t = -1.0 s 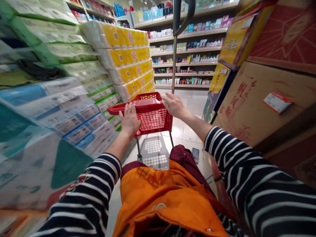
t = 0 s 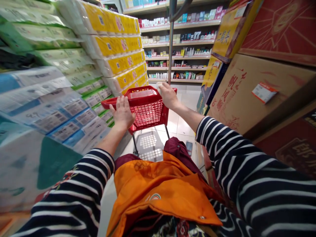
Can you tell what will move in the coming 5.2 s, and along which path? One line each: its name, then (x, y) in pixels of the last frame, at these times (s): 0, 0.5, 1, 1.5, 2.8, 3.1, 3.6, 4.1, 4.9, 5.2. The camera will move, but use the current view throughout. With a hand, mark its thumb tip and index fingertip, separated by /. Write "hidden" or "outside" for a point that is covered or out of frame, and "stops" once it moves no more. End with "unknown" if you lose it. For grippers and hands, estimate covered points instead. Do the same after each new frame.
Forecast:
white cleaning wipe: (159, 86) (155, 86) (143, 90) (129, 93) (145, 89) (166, 86) (144, 89) (134, 93) (156, 88) (139, 91)
left hand: (134, 112)/(126, 96) (131, 114)/(124, 97) (131, 114)/(125, 98) (135, 113)/(129, 97) (138, 110)/(136, 96) (139, 111)/(137, 97) (137, 112)/(135, 97) (134, 114)/(131, 98) (129, 111)/(126, 100) (134, 110)/(132, 101)
right hand: (158, 88)/(154, 83) (155, 88)/(151, 86) (145, 95)/(141, 92) (132, 100)/(128, 97) (147, 95)/(142, 91) (166, 89)/(163, 87) (146, 97)/(141, 92) (138, 101)/(131, 95) (155, 93)/(152, 87) (142, 99)/(136, 94)

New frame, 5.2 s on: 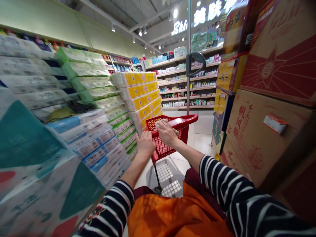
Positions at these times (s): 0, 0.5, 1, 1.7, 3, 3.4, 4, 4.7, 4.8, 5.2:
small red shopping cart: (168, 138) (166, 135) (162, 137) (163, 137) (164, 141) (162, 142) (158, 142) stops
white cleaning wipe: (157, 124) (175, 120) (171, 126) (179, 125) (176, 128) (167, 133) (154, 141) (168, 130) (175, 123) (160, 137)
left hand: (153, 139)/(152, 132) (168, 140)/(166, 131) (172, 141)/(171, 130) (177, 142)/(173, 131) (157, 153)/(155, 142) (154, 155)/(149, 145) (145, 163)/(142, 151) unknown
right hand: (160, 130)/(155, 126) (179, 124)/(173, 121) (176, 128)/(170, 127) (181, 130)/(176, 128) (178, 132)/(174, 130) unknown

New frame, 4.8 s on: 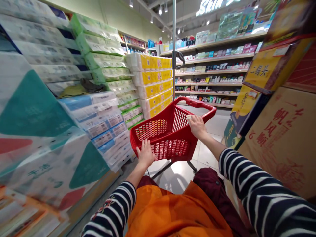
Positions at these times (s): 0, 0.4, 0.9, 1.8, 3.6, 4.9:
white cleaning wipe: (189, 118) (170, 130) (171, 129) (145, 136) (150, 137) (140, 149)
right hand: (191, 123)/(187, 118) (174, 134)/(169, 129) (173, 132)/(169, 130) (147, 143)/(144, 138) (154, 141)/(149, 138) (144, 154)/(137, 150)

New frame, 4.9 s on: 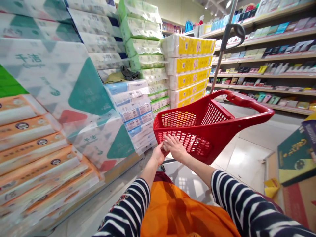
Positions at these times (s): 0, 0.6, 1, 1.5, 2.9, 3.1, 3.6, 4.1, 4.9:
white cleaning wipe: (165, 142) (161, 134) (169, 144) (176, 142) (201, 136) (203, 141) (223, 127) (220, 126) (191, 140)
right hand: (168, 148)/(162, 143) (164, 140)/(159, 137) (170, 147)/(166, 144) (177, 146)/(172, 143) (206, 142)/(198, 136) (208, 145)/(201, 139) (229, 133)/(223, 124) (226, 134)/(221, 125) (195, 144)/(187, 140)

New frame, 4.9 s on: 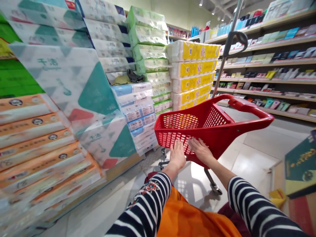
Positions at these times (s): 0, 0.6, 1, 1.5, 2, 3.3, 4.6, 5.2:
white cleaning wipe: (191, 143) (176, 139) (171, 134) (169, 139) (172, 133) (190, 149) (232, 120) (213, 125)
left hand: (182, 155)/(182, 142) (173, 154)/(172, 142) (170, 151)/(168, 139) (173, 142)/(173, 141) (167, 144)/(166, 139) (174, 152)/(173, 140) (180, 139)/(179, 127) (189, 142)/(187, 131)
right hand: (195, 147)/(187, 142) (180, 143)/(174, 137) (175, 141)/(169, 136) (172, 146)/(167, 141) (176, 139)/(170, 135) (191, 153)/(186, 150) (233, 126)/(227, 117) (219, 130)/(212, 124)

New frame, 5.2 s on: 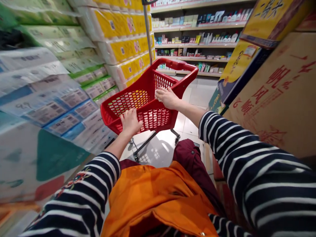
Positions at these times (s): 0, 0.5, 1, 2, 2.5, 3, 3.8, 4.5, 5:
small red shopping cart: (147, 105) (151, 102) (150, 97) (154, 98) (151, 102) (149, 103) (150, 107) (150, 107) (152, 106)
white cleaning wipe: (157, 94) (154, 101) (140, 110) (158, 113) (162, 117) (159, 120) (161, 118) (165, 117) (150, 119)
left hand: (139, 120)/(134, 109) (144, 126)/(140, 112) (134, 124)/(134, 121) (146, 119)/(143, 118) (147, 125)/(143, 126) (148, 127)/(144, 130) (142, 130)/(141, 121) (138, 133)/(138, 121) (137, 131)/(134, 118)
right hand: (163, 98)/(157, 94) (160, 108)/(152, 101) (139, 117)/(136, 115) (159, 115)/(157, 111) (162, 121)/(159, 116) (159, 125)/(157, 117) (165, 126)/(159, 117) (167, 124)/(162, 116) (154, 126)/(149, 118)

